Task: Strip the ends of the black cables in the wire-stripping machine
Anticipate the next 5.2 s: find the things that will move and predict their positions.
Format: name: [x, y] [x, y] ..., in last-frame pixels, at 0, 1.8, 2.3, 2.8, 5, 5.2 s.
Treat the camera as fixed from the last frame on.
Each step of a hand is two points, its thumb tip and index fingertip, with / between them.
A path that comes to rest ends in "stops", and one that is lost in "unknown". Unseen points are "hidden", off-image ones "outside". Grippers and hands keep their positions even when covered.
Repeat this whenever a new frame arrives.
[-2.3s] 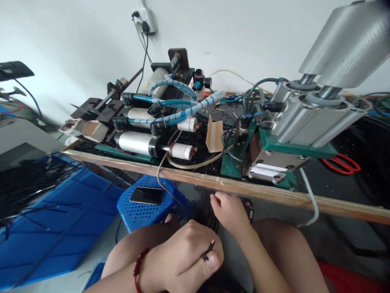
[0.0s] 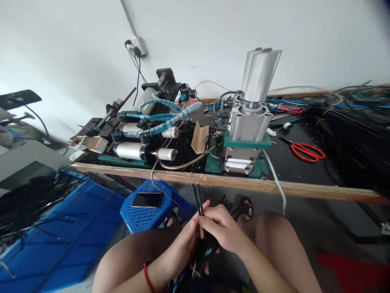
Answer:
bundle of black cables: [197, 264] [210, 221] [216, 223] [218, 218] [191, 258] [192, 259]
right hand: [194, 216]/[202, 241] [229, 170]/[219, 190] [235, 168]/[228, 189] [235, 167]/[231, 189] [208, 201]/[212, 216] [212, 201]/[211, 212]

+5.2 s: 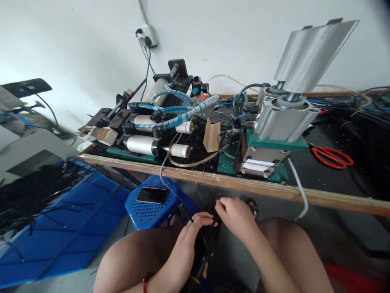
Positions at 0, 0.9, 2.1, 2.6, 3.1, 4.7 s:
bundle of black cables: [200, 262] [212, 257] [228, 222] [230, 217] [229, 216] [223, 225]
right hand: [220, 202]/[220, 214] [200, 204]/[204, 217] [256, 170]/[257, 194] [256, 168]/[256, 188] [255, 167]/[255, 185] [247, 189]/[243, 202]

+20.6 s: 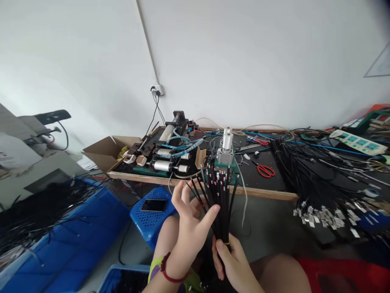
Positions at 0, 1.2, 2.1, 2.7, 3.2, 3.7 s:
bundle of black cables: [222, 224] [236, 229] [236, 234] [237, 232] [240, 235] [244, 236]
left hand: [214, 203]/[187, 183] [221, 186]/[225, 191] [218, 193]/[224, 180] [219, 191]/[225, 192] [214, 183]/[221, 182] [222, 198]/[227, 197]
right hand: [216, 238]/[211, 250] [228, 234]/[225, 248] [233, 244]/[224, 259] [231, 242]/[225, 257] [234, 245]/[226, 260] [240, 245]/[230, 259]

